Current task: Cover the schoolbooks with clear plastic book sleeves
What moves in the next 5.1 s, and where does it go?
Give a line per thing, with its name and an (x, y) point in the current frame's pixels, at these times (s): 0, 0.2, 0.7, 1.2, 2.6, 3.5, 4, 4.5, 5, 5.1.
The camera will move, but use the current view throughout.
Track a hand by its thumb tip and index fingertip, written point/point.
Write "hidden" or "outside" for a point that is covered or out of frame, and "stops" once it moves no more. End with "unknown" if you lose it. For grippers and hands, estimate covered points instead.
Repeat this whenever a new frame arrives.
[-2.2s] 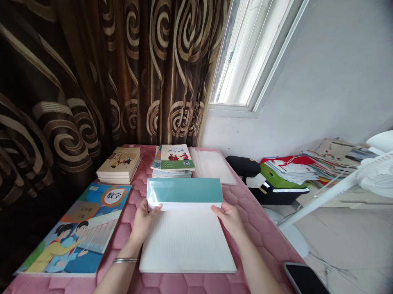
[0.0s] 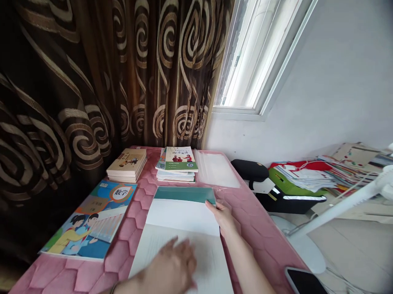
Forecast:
left hand: (189, 276)/(197, 259) (183, 220)/(185, 203) (184, 217)/(180, 204) (176, 217)/(169, 204) (178, 204)/(176, 191) (169, 196)/(157, 185) (187, 201)/(186, 190) (178, 201)/(176, 187) (178, 199)/(175, 188) (175, 198)/(170, 187)
right hand: (206, 202)/(205, 206) (204, 202)/(206, 209) (206, 204)/(210, 195) (188, 219)/(188, 207) (170, 198)/(173, 188) (194, 199)/(202, 191) (194, 199)/(203, 192) (177, 196)/(183, 185) (180, 198)/(187, 189) (185, 198)/(191, 190)

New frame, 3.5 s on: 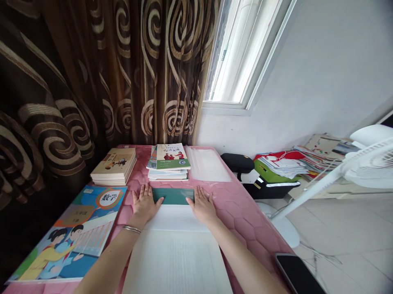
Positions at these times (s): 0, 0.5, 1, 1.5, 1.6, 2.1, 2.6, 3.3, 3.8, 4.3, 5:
left hand: (162, 196)/(149, 186) (180, 200)/(179, 189) (172, 200)/(169, 187) (171, 199)/(168, 188) (168, 198)/(163, 187) (156, 195)/(150, 186) (178, 201)/(174, 189) (171, 202)/(170, 190) (159, 197)/(151, 187) (158, 198)/(148, 188) (162, 219)/(158, 207)
right hand: (188, 197)/(195, 188) (188, 197)/(196, 189) (170, 196)/(176, 184) (174, 197)/(180, 188) (179, 198)/(185, 188) (189, 198)/(195, 189) (189, 199)/(195, 189) (168, 200)/(174, 189) (191, 199)/(197, 189) (191, 199)/(199, 189) (162, 192)/(165, 192)

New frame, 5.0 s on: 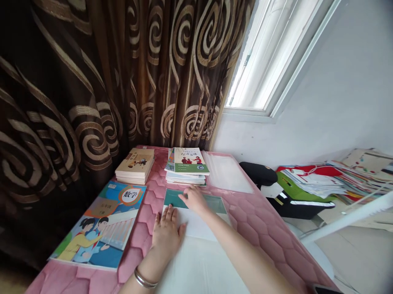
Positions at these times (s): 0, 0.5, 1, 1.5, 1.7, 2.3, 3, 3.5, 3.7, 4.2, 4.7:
left hand: (182, 222)/(176, 209) (183, 222)/(176, 210) (182, 223)/(175, 210) (182, 223)/(175, 209) (182, 223)/(175, 210) (182, 223)/(175, 209) (182, 223)/(175, 210) (182, 222)/(175, 209) (182, 223)/(176, 209) (181, 222)/(176, 209) (208, 209)/(210, 196)
right hand: (180, 194)/(183, 195) (164, 206)/(169, 200) (162, 194)/(171, 193) (163, 197)/(170, 192) (162, 209)/(168, 195) (164, 192)/(171, 191) (162, 203)/(170, 200) (165, 191)/(169, 193) (171, 200)/(170, 195) (207, 218)/(204, 206) (210, 217)/(203, 205)

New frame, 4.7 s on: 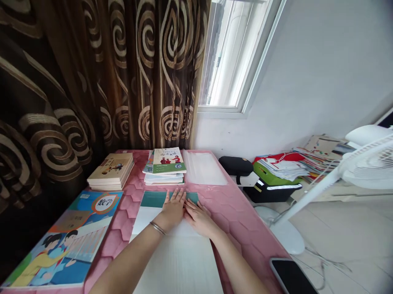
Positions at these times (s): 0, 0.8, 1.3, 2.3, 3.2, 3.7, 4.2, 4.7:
left hand: (184, 207)/(186, 194) (194, 211)/(189, 198) (201, 219)/(195, 206) (202, 221)/(201, 212) (202, 222)/(201, 212) (171, 205)/(171, 194) (168, 208)/(169, 196) (158, 204)/(149, 191)
right hand: (185, 214)/(180, 203) (197, 201)/(195, 192) unknown

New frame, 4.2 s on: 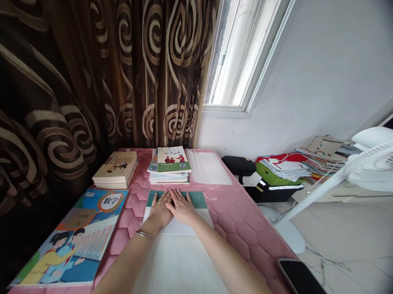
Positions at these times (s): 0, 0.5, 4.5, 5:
teal book in clear plastic sleeve: (177, 234) (176, 235) (164, 227) (163, 228)
left hand: (173, 207)/(174, 194) (164, 203)/(154, 190) (148, 212)/(148, 209) (139, 220)/(138, 219)
right hand: (165, 203)/(168, 191) (190, 200)/(196, 192) (159, 237)/(158, 214) (169, 225)/(169, 213)

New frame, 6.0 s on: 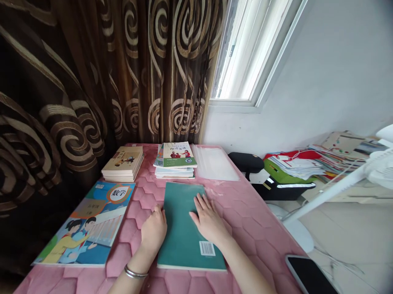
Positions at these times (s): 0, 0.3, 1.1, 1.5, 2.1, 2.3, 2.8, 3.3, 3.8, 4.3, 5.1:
teal book in clear plastic sleeve: (187, 222) (187, 223) (187, 224) (187, 222) (187, 220) (188, 220) (186, 222) (187, 222) (162, 217) (173, 226) (185, 213)
left hand: (160, 211)/(159, 213) (161, 211)/(160, 215) (158, 215)/(161, 211) (161, 213)/(162, 211) (161, 213)/(163, 214) (162, 212)/(164, 213) (164, 225)/(160, 221) (174, 225)/(169, 231) (164, 211)/(162, 215) (210, 233)/(203, 223) (160, 205)/(160, 203)
right hand: (192, 211)/(196, 198) (179, 208)/(188, 192) (158, 197)/(160, 185) (184, 196)/(189, 185) (150, 245)/(162, 217) (159, 262)/(165, 227) (180, 235)/(187, 213) (175, 221)/(179, 204) (165, 193)/(161, 186) (191, 206)/(185, 206) (201, 193)/(200, 197)

